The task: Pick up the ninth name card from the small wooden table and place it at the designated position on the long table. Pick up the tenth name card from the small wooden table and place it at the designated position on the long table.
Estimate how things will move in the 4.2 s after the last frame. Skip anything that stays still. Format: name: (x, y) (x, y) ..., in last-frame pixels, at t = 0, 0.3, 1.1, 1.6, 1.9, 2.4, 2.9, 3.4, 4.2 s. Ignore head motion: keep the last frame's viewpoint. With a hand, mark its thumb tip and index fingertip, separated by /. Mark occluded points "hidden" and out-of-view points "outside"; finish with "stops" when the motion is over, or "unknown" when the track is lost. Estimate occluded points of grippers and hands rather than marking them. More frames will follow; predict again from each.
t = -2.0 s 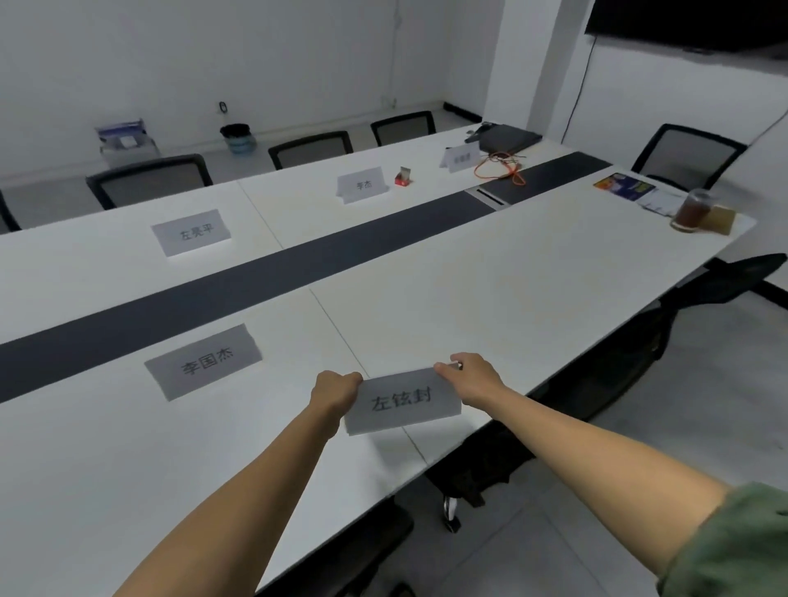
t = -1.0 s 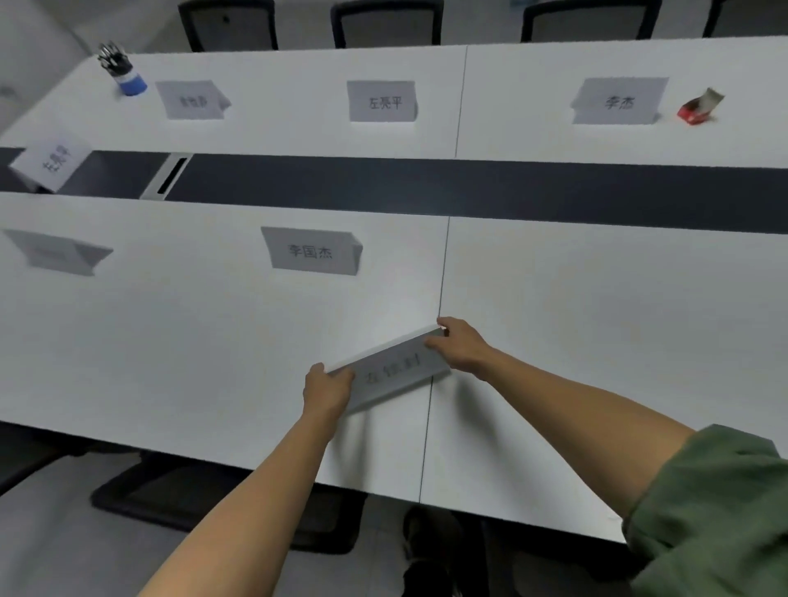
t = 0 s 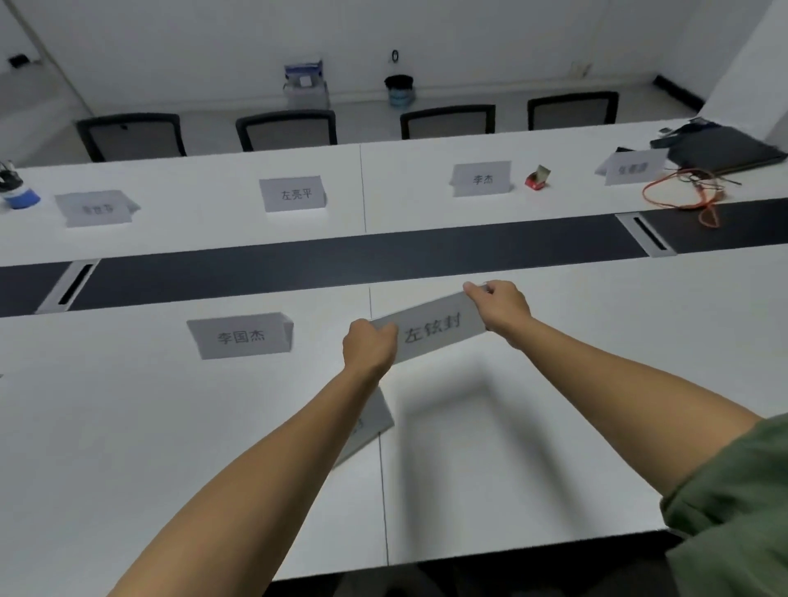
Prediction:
white name card reading 左铉封: (431, 327) (483, 319) (485, 319) (490, 323) (497, 324) (528, 323) (540, 330) stops
white name card reading 左铉封: (367, 425) (367, 425) (367, 425) (367, 425) (367, 425) (367, 425) (367, 425) (367, 425) (328, 447)
left hand: (386, 328)/(379, 339) (451, 315)/(444, 321) (454, 312)/(445, 318) (464, 309)/(459, 313) (471, 314)/(465, 317) (503, 315)/(500, 316) (515, 320)/(510, 324) (394, 339)/(381, 338) (286, 449)/(287, 457)
right hand: (467, 281)/(473, 303) (515, 280)/(521, 300) (524, 285)/(528, 281) (538, 304)/(542, 307) (542, 303)/(542, 303) (572, 304)/(574, 309) (583, 310)/(587, 305) (503, 299)/(503, 290) (361, 413)/(374, 417)

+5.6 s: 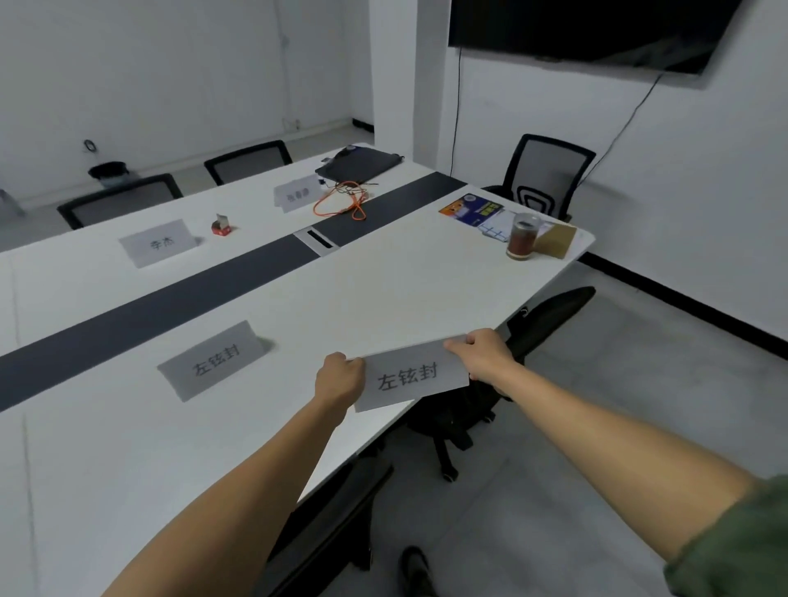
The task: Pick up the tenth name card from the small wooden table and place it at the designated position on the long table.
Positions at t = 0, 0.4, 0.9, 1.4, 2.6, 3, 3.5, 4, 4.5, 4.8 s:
white name card reading 左铉封: (409, 375) (399, 313) (370, 324) (367, 343) (408, 228) (409, 248) (404, 254) (403, 259) stops
left hand: (353, 365)/(352, 372) (356, 327)/(356, 334) (337, 354)/(333, 364) (343, 379)/(337, 397) (389, 240)/(383, 247) (398, 252)/(392, 259) (386, 255)/(380, 263) (387, 251)/(381, 259) (351, 284)/(334, 293) (335, 336)/(316, 348)
right hand: (443, 341)/(456, 355) (426, 301)/(442, 301) (377, 313)/(386, 313) (369, 324)/(364, 316) (413, 209)/(419, 211) (416, 229)/(417, 231) (418, 227)/(416, 227) (424, 233)/(423, 236) (406, 238)/(406, 242) (379, 276)/(378, 280)

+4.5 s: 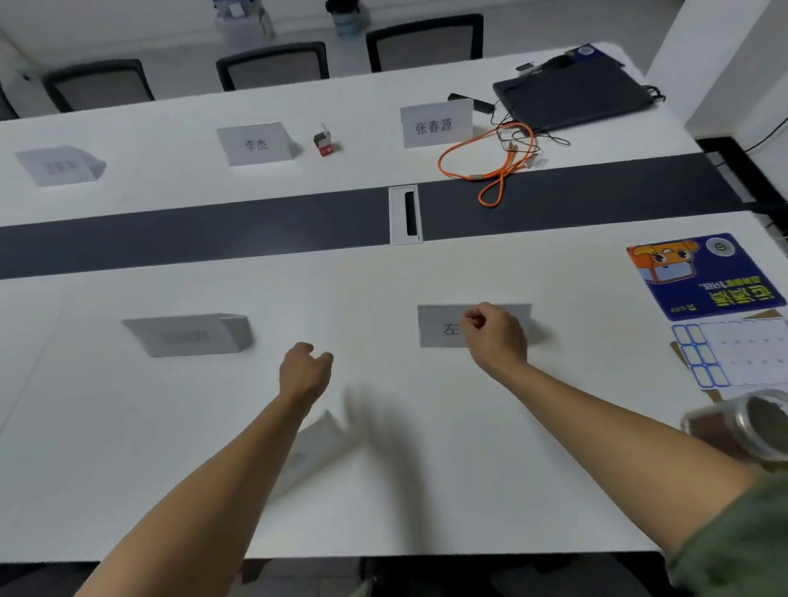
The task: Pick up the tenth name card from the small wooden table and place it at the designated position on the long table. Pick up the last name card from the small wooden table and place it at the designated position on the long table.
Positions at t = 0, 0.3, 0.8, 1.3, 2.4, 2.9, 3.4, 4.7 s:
white name card reading 张春源: (308, 452) (308, 452) (131, 548) outside outside outside outside outside
left hand: (324, 357)/(307, 348) (246, 426)/(234, 416) (216, 482)/(215, 494) (312, 437)/(295, 450) outside outside outside (663, 214)/(670, 216)
right hand: (466, 319)/(466, 322) (363, 372)/(367, 371) (292, 443)/(314, 413) (412, 448)/(444, 411) outside outside outside (643, 155)/(625, 148)

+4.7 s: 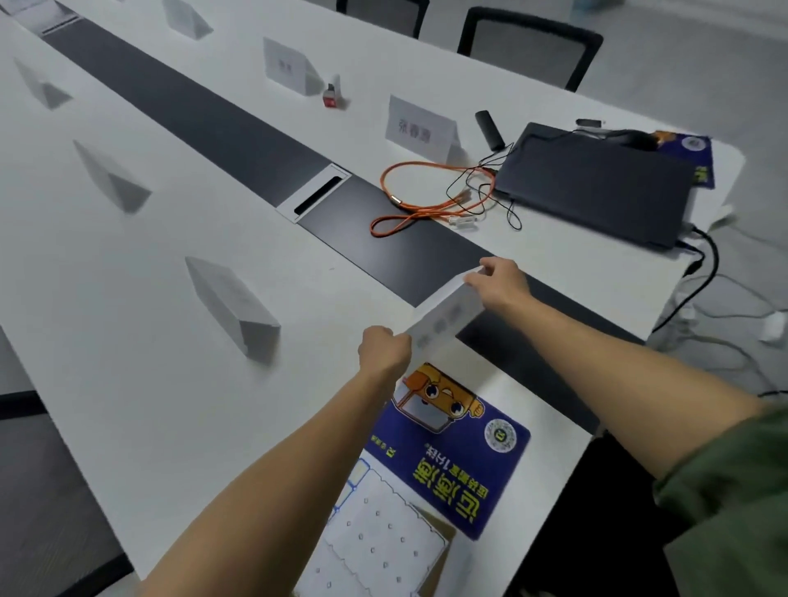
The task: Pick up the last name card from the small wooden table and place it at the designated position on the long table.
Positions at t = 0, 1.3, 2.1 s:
white name card reading 张春源: (441, 319) (430, 276) (425, 275)
left hand: (402, 340)/(398, 345) (393, 290)/(389, 294) (387, 288)/(382, 289)
right hand: (467, 274)/(482, 259) (449, 243)/(455, 227) (443, 247)/(449, 227)

